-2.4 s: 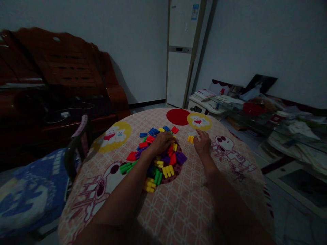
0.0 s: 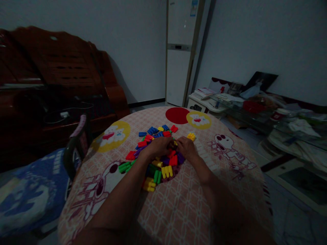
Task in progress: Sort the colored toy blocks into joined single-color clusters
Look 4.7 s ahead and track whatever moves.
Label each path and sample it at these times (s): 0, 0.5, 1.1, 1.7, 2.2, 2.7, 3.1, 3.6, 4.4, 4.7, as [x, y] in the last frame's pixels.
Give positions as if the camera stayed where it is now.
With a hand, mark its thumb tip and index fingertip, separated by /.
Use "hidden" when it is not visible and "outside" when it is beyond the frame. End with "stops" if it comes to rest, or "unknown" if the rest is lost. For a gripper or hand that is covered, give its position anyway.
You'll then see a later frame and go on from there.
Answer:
yellow toy block: [175, 143] [176, 145] [176, 147] [198, 131] [195, 135] [194, 136] [194, 136] hidden hidden hidden
yellow toy block: [161, 129] [161, 129] [161, 129] hidden hidden [162, 129] [161, 129] [175, 137] [198, 137] [196, 138]
left hand: [168, 151]/[173, 145] [168, 154]/[173, 150] [168, 149]/[173, 146] [162, 137]/[164, 133] [163, 138]/[166, 132] [161, 132]/[163, 127] [162, 132]/[162, 128] [173, 137]/[175, 134] [156, 143]/[160, 141] [153, 141]/[158, 139]
right hand: [178, 142]/[175, 144] [176, 148]/[172, 146] [177, 150]/[173, 149] [201, 133]/[200, 133] [197, 136]/[196, 136] [199, 137]/[196, 135] [199, 137]/[196, 135] [181, 136]/[178, 134] [200, 139]/[199, 138] [198, 141]/[197, 139]

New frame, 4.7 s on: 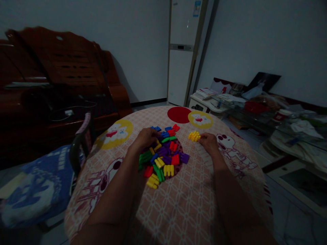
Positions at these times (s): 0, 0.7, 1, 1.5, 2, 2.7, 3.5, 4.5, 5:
yellow toy block: hidden [159, 138] [162, 136] [179, 138] [199, 136] [199, 136] hidden hidden hidden
yellow toy block: [158, 146] [158, 146] [158, 146] [158, 146] [158, 146] [158, 147] [166, 139] [203, 136] [200, 139]
left hand: [155, 139]/[159, 138] [157, 139]/[157, 138] [157, 134]/[160, 133] [174, 139]/[178, 138] [166, 133]/[167, 133] [155, 149]/[158, 148] [164, 137]/[166, 136] [169, 133]/[169, 132] [159, 137]/[161, 135]
right hand: [200, 140]/[198, 138] [202, 135]/[200, 133] [192, 136]/[189, 134] [180, 140]/[181, 141] [202, 135]/[203, 137] [206, 134]/[203, 135] [197, 130]/[196, 133] [207, 133]/[206, 133] [205, 136]/[202, 137]

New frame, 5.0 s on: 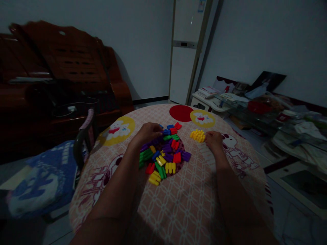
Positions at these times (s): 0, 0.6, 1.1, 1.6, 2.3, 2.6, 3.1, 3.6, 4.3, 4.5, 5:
yellow toy block: [153, 149] [156, 148] [163, 139] [183, 136] [193, 135] hidden hidden hidden hidden hidden hidden
yellow toy block: hidden hidden hidden hidden hidden hidden [168, 142] [176, 137] [197, 137] hidden hidden
left hand: [161, 134]/[163, 133] [151, 150]/[158, 149] [161, 139]/[163, 138] [174, 140]/[177, 136] [164, 140]/[166, 139] [162, 152]/[163, 149] [166, 145]/[167, 141] [172, 140]/[172, 138] [163, 145]/[166, 145] [162, 142]/[164, 142] [161, 135]/[162, 135]
right hand: [207, 135]/[204, 135] [207, 130]/[205, 130] [192, 132]/[190, 134] [187, 135]/[185, 136] [194, 135]/[193, 134] [175, 147]/[173, 149] [176, 144]/[173, 145] [179, 138]/[178, 138] [200, 138]/[198, 137] [193, 138]/[191, 137] [161, 166]/[162, 164]

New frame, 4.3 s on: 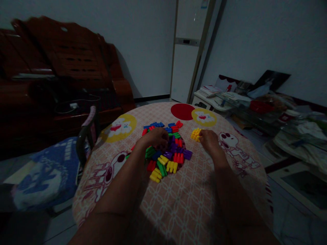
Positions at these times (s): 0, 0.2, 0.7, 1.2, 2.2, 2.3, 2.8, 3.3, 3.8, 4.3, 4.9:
yellow toy block: [163, 160] [163, 160] [163, 159] [180, 143] hidden hidden hidden hidden hidden hidden hidden
yellow toy block: [172, 167] [172, 167] [172, 167] [172, 167] [172, 167] [172, 167] [172, 167] [176, 167] [190, 136] [193, 136] hidden
left hand: [165, 143]/[167, 143] [163, 140]/[165, 140] [163, 133]/[164, 132] [179, 138]/[178, 141] [191, 128]/[188, 129] [191, 128]/[189, 129] [173, 132]/[174, 132] [176, 170]/[179, 166] [184, 137]/[189, 136] [190, 136]/[194, 134] [156, 175]/[158, 171]
right hand: [201, 137]/[199, 135] [195, 137]/[192, 135] [162, 164]/[163, 162] [180, 143]/[179, 142] [211, 131]/[209, 133] [209, 132]/[208, 134] stops

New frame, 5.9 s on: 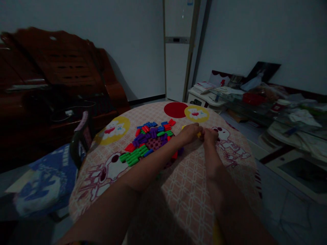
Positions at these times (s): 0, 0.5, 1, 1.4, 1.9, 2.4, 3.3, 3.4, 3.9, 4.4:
yellow toy block: [199, 134] [198, 135] [197, 136] [197, 139] [189, 141] [192, 139] [197, 135] stops
purple toy block: hidden hidden hidden [167, 145] [167, 145] [167, 145] [167, 145] [167, 145] [167, 145] [171, 139]
left hand: [197, 136]/[200, 133] [202, 135]/[200, 134] [192, 143]/[197, 137] [200, 176]/[202, 176] [200, 174]/[202, 173] [200, 174]/[202, 173] [201, 174]/[202, 173] [201, 174]/[202, 174] [200, 174]/[203, 173] [201, 181]/[200, 181]

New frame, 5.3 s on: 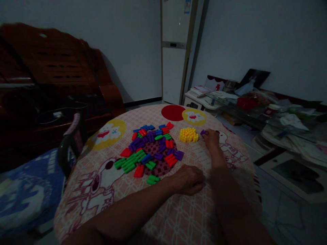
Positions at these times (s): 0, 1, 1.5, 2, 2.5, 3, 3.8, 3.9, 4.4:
purple toy block: [179, 155] [180, 154] [178, 143] [210, 125] [207, 131] stops
purple toy block: hidden hidden hidden hidden hidden hidden [171, 135] [175, 138] [179, 135]
left hand: [202, 186]/[199, 187] [179, 159]/[178, 152] [177, 145]/[177, 141] [176, 149]/[179, 146] [177, 151]/[180, 148] [160, 137]/[162, 129] [174, 138]/[174, 134] [178, 140]/[178, 139] [175, 143]/[175, 140]
right hand: [204, 135]/[203, 133] [207, 129]/[205, 127] [179, 144]/[179, 144] [212, 126]/[212, 127] [209, 131]/[208, 133] [214, 129]/[212, 128] [184, 132]/[182, 131] [177, 138]/[175, 136] [180, 135]/[182, 136]

